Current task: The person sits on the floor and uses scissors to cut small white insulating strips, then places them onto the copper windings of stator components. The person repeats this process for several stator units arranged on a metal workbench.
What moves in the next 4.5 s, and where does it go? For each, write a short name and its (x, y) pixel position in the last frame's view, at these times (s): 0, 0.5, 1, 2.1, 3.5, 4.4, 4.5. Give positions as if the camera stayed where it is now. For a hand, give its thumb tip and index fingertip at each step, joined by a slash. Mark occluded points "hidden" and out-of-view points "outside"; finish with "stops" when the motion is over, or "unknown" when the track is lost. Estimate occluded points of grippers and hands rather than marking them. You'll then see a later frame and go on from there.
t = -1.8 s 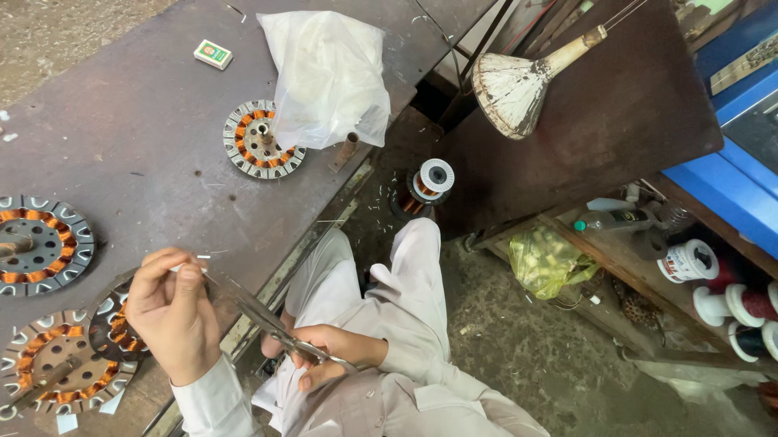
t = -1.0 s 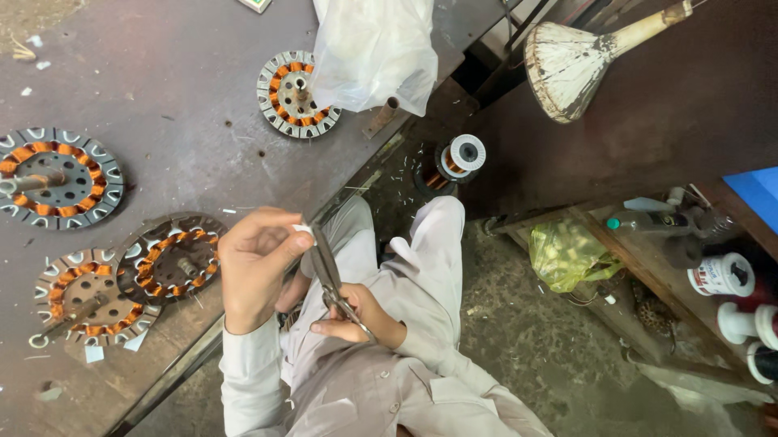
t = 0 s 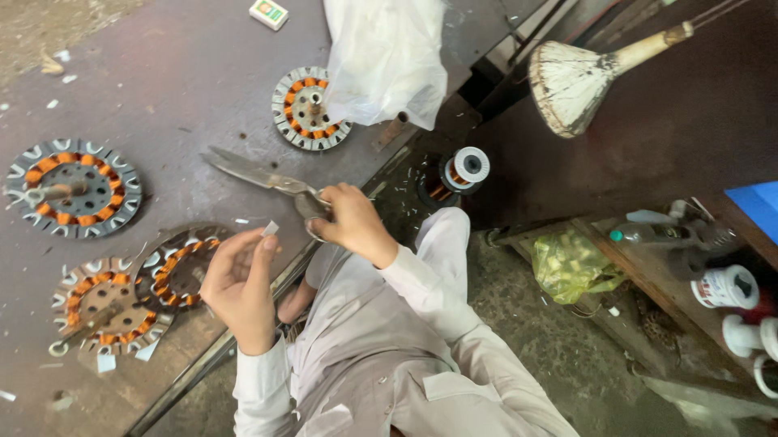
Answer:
large metal scissors: (282, 183) (264, 175) stops
dark stator with copper windings: (185, 268) (185, 268) (185, 268) (185, 268) (169, 280) (217, 260) (216, 256)
small white insulating strip: (270, 228) (290, 230) (309, 240) (316, 270) (176, 268) (236, 251) (232, 249)
left hand: (270, 242)/(260, 230) (286, 241)/(279, 228) (303, 252)/(299, 238) (304, 274)/(294, 277) (196, 282)/(158, 263) (237, 270)/(213, 250) (232, 271)/(210, 248)
right hand: (313, 227)/(323, 206) (309, 231)/(303, 221) (322, 243)/(318, 235) (328, 284)/(318, 265) (178, 273)/(175, 260) (236, 253)/(247, 234) (233, 257)/(240, 242)

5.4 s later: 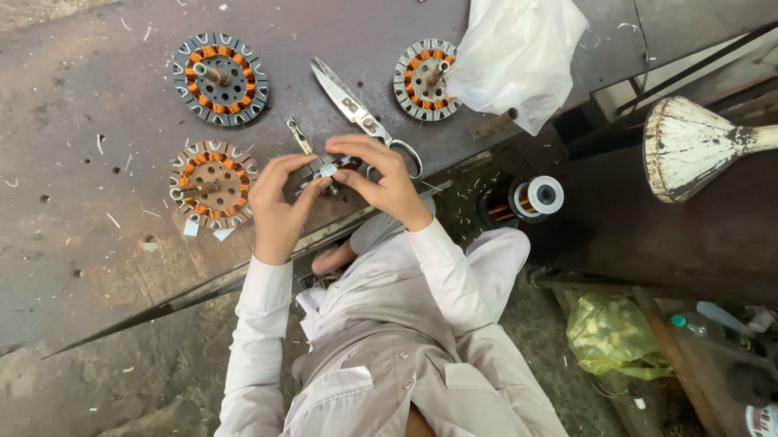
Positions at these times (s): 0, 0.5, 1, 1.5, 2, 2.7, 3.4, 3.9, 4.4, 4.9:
large metal scissors: (366, 121) (366, 121) (366, 121) (366, 121) (366, 121) (363, 123) (388, 175) (362, 243) (363, 258) (367, 272)
dark stator with copper windings: (326, 171) (322, 169) (325, 167) (334, 206) (301, 181) (275, 181) stops
small white insulating strip: (224, 233) (224, 233) (224, 233) (224, 233) (224, 233) hidden hidden (228, 252) (332, 234) (357, 243)
left hand: (327, 180)/(311, 159) (317, 174)/(308, 157) (317, 172)/(306, 158) (333, 220)/(322, 203) (294, 198)/(287, 176) (228, 203)/(214, 186) (237, 254)/(214, 242) (244, 269)/(233, 253) (337, 237)/(331, 227) (356, 246)/(354, 236)
right hand: (334, 174)/(329, 149) (331, 169)/(330, 149) (330, 166)/(330, 145) (342, 213)/(342, 189) (309, 185)/(293, 156) (364, 173)/(372, 144) (386, 220)/(404, 212) (355, 284)/(353, 285) (346, 292)/(351, 276) (346, 297)/(352, 266)

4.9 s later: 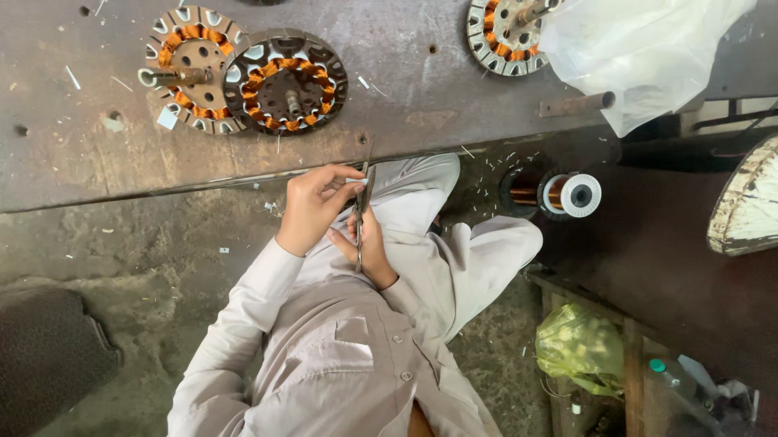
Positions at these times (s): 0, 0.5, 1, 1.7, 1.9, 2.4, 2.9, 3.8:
large metal scissors: (361, 212) (359, 210) (360, 207) (362, 189) (360, 184) (361, 177) (308, 201) (332, 205)
small white insulating strip: (357, 181) (362, 187) (362, 186) (324, 183) (312, 182) (295, 163) (226, 134) (279, 141)
left hand: (355, 185)/(357, 173) (354, 186)/(357, 178) (353, 190)/(357, 181) (324, 193)/(325, 182) (319, 187)/(317, 174) (301, 164)/(299, 148) (238, 134)/(224, 109) (282, 152)/(254, 124)
right hand: (329, 233)/(346, 202) (344, 226)/(355, 225) (341, 220)/(351, 211) (333, 213)/(348, 212) (331, 209)/(344, 209) (337, 207)/(346, 209) (303, 256)/(300, 229) (315, 248)/(337, 253)

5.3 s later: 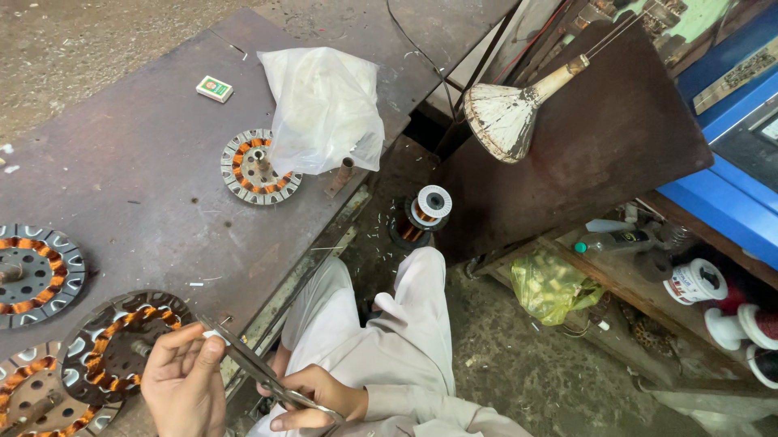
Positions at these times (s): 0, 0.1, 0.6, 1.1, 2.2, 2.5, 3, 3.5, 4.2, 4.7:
large metal scissors: (270, 379) (271, 378) (256, 318) (245, 230) (229, 227) stops
dark stator with copper windings: (128, 346) (128, 346) (128, 346) (128, 346) (128, 346) (128, 346) (128, 346) (128, 346) (138, 344) (158, 325)
small white insulating strip: (213, 335) (217, 334) (121, 336) (220, 327) (252, 302) (256, 301) (269, 320) (273, 338) (262, 331) (211, 327)
left hand: (214, 346)/(198, 330) (216, 342)/(201, 328) (124, 338)/(111, 337) (204, 324)/(190, 318) (246, 314)/(240, 308) (254, 316)/(247, 307) (267, 322)/(263, 325) (265, 340)/(255, 341) (111, 356)/(69, 340) (148, 339)/(96, 331)
right hand: (279, 429)/(261, 401) (282, 426)/(264, 402) (267, 358)/(297, 347) (261, 274)/(281, 252) (268, 298)/(257, 291) (270, 301)/(263, 293) (275, 316)/(274, 311) (286, 350)/(273, 338) (272, 343)/(271, 330) (216, 338)/(218, 326)

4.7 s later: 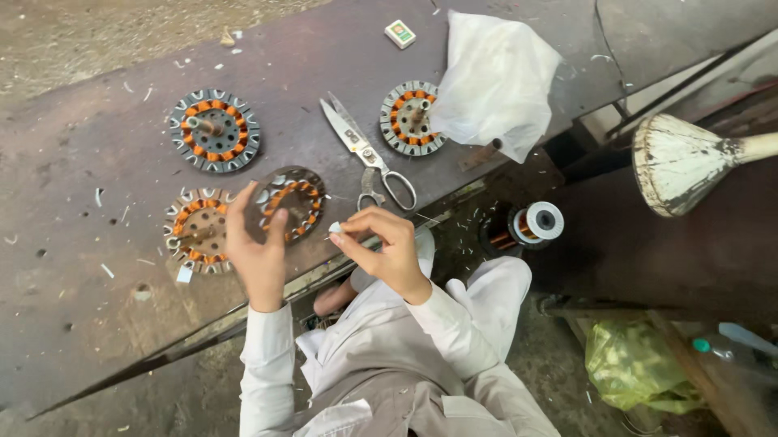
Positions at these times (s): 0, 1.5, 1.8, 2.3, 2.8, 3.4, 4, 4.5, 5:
dark stator with copper windings: (287, 206) (322, 193) (323, 194) (322, 190) (325, 190) (320, 190) (315, 201) (312, 204) (327, 229)
small white insulating strip: (336, 228) (322, 200) (327, 199) hidden hidden hidden (321, 202) (312, 202) hidden
left hand: (283, 213)/(254, 189) (325, 203)/(320, 179) (328, 202)/(323, 179) (320, 203)/(321, 176) (325, 199)/(326, 174) (323, 194)/(316, 177) (323, 211)/(307, 189) (313, 209)/(297, 195) (329, 242)/(313, 227)
right hand: (335, 239)/(341, 230) (324, 203)/(328, 196) (326, 198)/(335, 192) (324, 204)/(328, 196) (330, 207)/(327, 193) (329, 197)/(328, 187) (328, 203)/(319, 178) (323, 205)/(315, 185) (336, 233)/(334, 213)

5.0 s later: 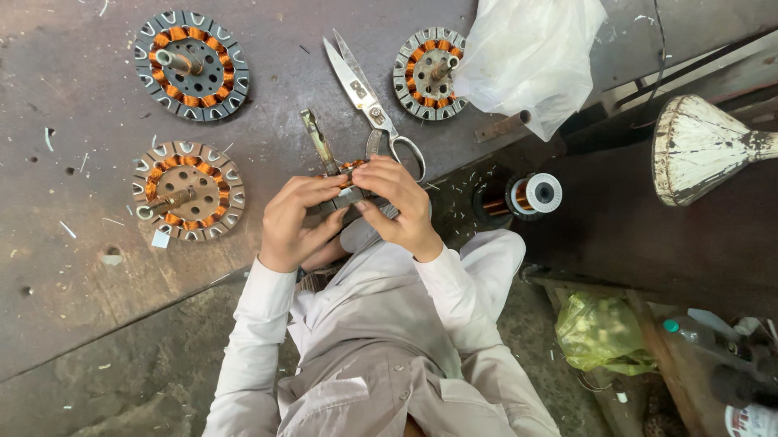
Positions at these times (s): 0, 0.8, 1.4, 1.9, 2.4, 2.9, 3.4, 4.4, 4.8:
large metal scissors: (374, 113) (374, 113) (374, 113) (370, 107) (377, 104) (389, 156) (349, 263) (287, 285) (292, 282)
dark stator with copper windings: (344, 192) (346, 197) (294, 164) (270, 181) (263, 177) stops
small white insulating strip: (160, 239) (160, 239) (160, 239) (160, 239) (160, 239) (158, 230) (202, 300) (250, 286) (248, 289)
left hand: (347, 209)/(333, 192) (347, 216)/(345, 189) (280, 164)/(274, 141) (241, 171)/(231, 149) (253, 223)/(205, 181) (183, 247)/(160, 236) (206, 305)/(197, 305) (253, 288)/(242, 281) (254, 289)/(242, 282)
right hand: (356, 200)/(359, 179) (362, 203)/(356, 178) (306, 145)/(291, 116) (368, 147)/(378, 123) (385, 171)/(394, 141) (389, 207)/(407, 200) (342, 309)/(342, 291) (291, 323)/(303, 304) (313, 313)/(314, 304)

